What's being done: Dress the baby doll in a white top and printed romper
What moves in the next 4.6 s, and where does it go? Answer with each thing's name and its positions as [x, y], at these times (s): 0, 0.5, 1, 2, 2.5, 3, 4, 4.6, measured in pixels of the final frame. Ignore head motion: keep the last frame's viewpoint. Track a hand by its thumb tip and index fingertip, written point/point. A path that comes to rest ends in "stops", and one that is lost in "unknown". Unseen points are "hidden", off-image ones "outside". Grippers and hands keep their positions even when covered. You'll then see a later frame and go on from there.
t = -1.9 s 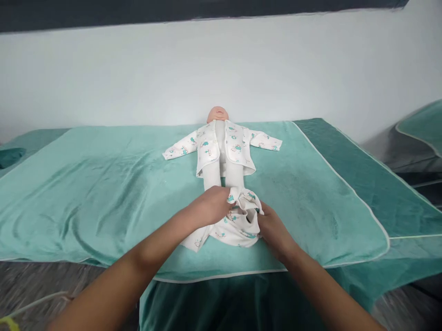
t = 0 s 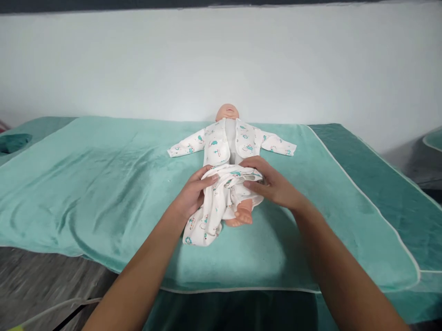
white printed baby romper pants: [221, 196] [224, 189] [219, 195] [228, 194] [230, 196] [224, 209] [226, 222] [222, 222]
left hand: [221, 176]/[216, 173] [220, 169]/[214, 175] [225, 162]/[224, 168] [215, 171]/[218, 167] [227, 184]/[228, 184] [214, 194]/[226, 192] [217, 228]/[216, 220] [210, 227]/[209, 220]
right hand: [244, 181]/[240, 172] [227, 164]/[232, 165] [223, 173]/[218, 178] [225, 174]/[213, 176] [219, 177]/[213, 176] [219, 197]/[218, 199] [224, 195]/[223, 199] [220, 198]/[223, 199]

